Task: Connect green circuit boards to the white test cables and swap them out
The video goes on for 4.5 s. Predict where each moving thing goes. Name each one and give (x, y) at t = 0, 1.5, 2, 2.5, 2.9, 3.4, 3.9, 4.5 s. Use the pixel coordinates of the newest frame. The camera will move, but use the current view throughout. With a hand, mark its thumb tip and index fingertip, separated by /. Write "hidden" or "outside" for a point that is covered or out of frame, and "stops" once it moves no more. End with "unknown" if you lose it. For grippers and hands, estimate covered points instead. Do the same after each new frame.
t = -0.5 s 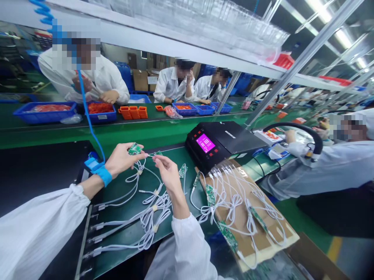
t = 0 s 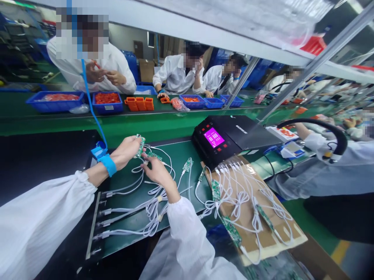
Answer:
green circuit board: hidden (164, 166) (163, 166) (163, 167) (163, 166) (164, 167) (167, 169) (169, 171)
white test cable: (155, 192) (162, 188) stops
left hand: (144, 139)/(144, 143) (166, 163)/(162, 157) (167, 164)/(162, 158) (168, 165)/(162, 157) (167, 165)/(162, 157) (168, 168)/(165, 158) (170, 169)/(169, 161) (171, 172)/(170, 164)

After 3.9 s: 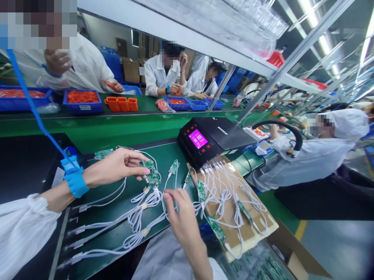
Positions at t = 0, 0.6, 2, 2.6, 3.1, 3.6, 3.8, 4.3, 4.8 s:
green circuit board: (151, 173) (154, 175) (157, 182) (155, 181) (157, 183) (145, 183) (134, 184) (131, 189) (131, 189)
left hand: (154, 173)/(153, 164) (155, 176)/(155, 167) (154, 185)/(151, 187) (155, 183)/(150, 187) (155, 185)/(150, 190) (140, 187)/(140, 191) (119, 179)/(129, 179) (126, 177)/(128, 175) (128, 170)/(134, 164)
right hand: (168, 193)/(162, 194) (177, 205)/(176, 212) (157, 194)/(154, 191) (158, 190)/(156, 187) (159, 192)/(156, 190) (145, 194)/(141, 191) (124, 198)/(120, 189) (111, 215)/(111, 202) outside/(50, 272)

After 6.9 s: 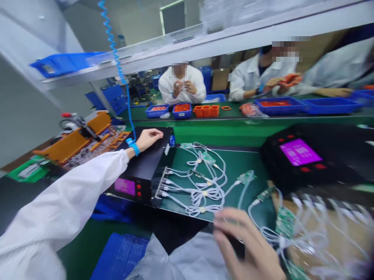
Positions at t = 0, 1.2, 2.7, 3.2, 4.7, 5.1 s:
green circuit board: (247, 177) (251, 176) hidden (264, 181) hidden (264, 175)
white test cable: (270, 234) (270, 234) (278, 240) (246, 242) (257, 242) (255, 241)
left hand: (165, 136)/(163, 135) (279, 166)/(277, 170) (248, 134)/(257, 144) (280, 191)/(278, 185) (269, 165)/(274, 175) (269, 163)/(275, 175)

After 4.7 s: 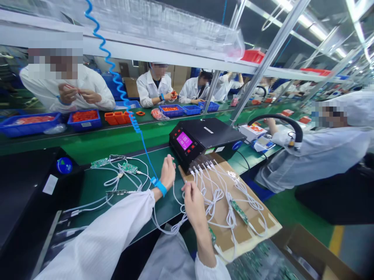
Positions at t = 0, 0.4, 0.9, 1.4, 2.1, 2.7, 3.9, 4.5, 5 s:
green circuit board: hidden (176, 164) hidden hidden hidden hidden (186, 172) (182, 177) (186, 182)
green circuit board: hidden hidden (188, 185) (193, 183) hidden hidden (194, 181) (183, 179) (186, 184)
green circuit board: hidden hidden hidden hidden (203, 190) (199, 184) (195, 184) (183, 180) (186, 186)
green circuit board: (212, 236) (212, 236) (212, 236) (212, 236) (212, 236) (212, 236) (212, 236) (204, 229) (199, 225)
white test cable: (174, 229) (174, 228) (180, 221) stops
left hand: (171, 157)/(176, 162) (170, 155)/(177, 162) (176, 160)/(178, 170) (200, 178)/(200, 185) (207, 179)/(209, 186) (196, 166)/(200, 174) (190, 163)/(192, 168) (183, 158)/(185, 169) (188, 167)/(190, 174)
right hand: (187, 182)/(181, 188) (177, 188)/(174, 193) (187, 186)/(185, 182) (201, 185)/(197, 190) (206, 189)/(202, 199) (196, 198)/(199, 203) (200, 198)/(201, 207) (195, 205)/(196, 196) (200, 222)/(200, 224)

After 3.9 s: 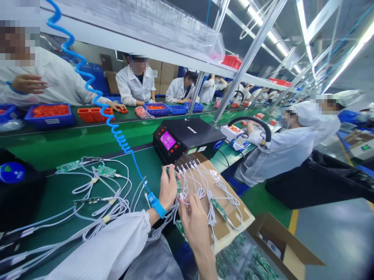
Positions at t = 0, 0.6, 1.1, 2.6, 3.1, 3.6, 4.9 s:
green circuit board: (168, 173) (165, 178) (168, 183) (193, 201) (186, 193) (182, 187) (170, 181)
green circuit board: (176, 181) (166, 180) (168, 185) (194, 202) (186, 194) (182, 187) (170, 182)
green circuit board: (178, 184) (166, 181) (168, 187) (194, 202) (186, 195) (182, 188) (171, 183)
green circuit board: (180, 228) (181, 227) (181, 227) hidden (196, 210) (193, 203) (171, 184)
left hand: (172, 164)/(176, 169) (165, 158)/(168, 169) (171, 167)/(173, 175) (210, 200)/(203, 205) (197, 186)/(195, 194) (192, 179)/(191, 186) (171, 166)/(171, 173)
right hand: (182, 199)/(183, 207) (177, 206)/(179, 196) (183, 223)/(183, 225) (207, 206)/(203, 213) (203, 210)/(202, 221) (192, 217)/(191, 225) (177, 231)/(180, 220)

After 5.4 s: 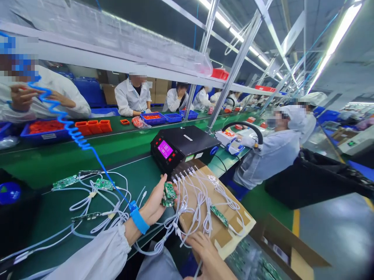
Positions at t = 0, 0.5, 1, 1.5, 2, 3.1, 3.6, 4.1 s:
green circuit board: (168, 194) (178, 201) (194, 203) (214, 196) (212, 195) (201, 186) (205, 204) (194, 209)
green circuit board: (169, 194) (178, 202) (195, 205) (214, 196) (212, 195) (203, 188) (206, 205) (195, 209)
green circuit board: (169, 195) (178, 203) (196, 207) (214, 196) (212, 196) (205, 189) (207, 205) (195, 209)
green circuit board: (169, 194) (179, 202) (196, 208) (215, 196) (212, 196) (207, 191) (208, 204) (197, 208)
green circuit board: (219, 215) (219, 215) (218, 204) (222, 195) (215, 196) (213, 191) (218, 203) (201, 210)
left hand: (166, 174)/(171, 182) (180, 184)/(181, 190) (197, 190)/(197, 191) (225, 191)/(220, 197) (218, 190)/(218, 198) (204, 177)/(205, 180) (204, 183)/(208, 191) (194, 186)/(199, 196)
right hand: outside/(179, 234) (220, 229)/(216, 217) (215, 200)/(215, 203) (223, 191)/(223, 201) (219, 191)/(221, 204) (215, 223)/(214, 230) (218, 227)/(220, 214) (217, 214)/(214, 209)

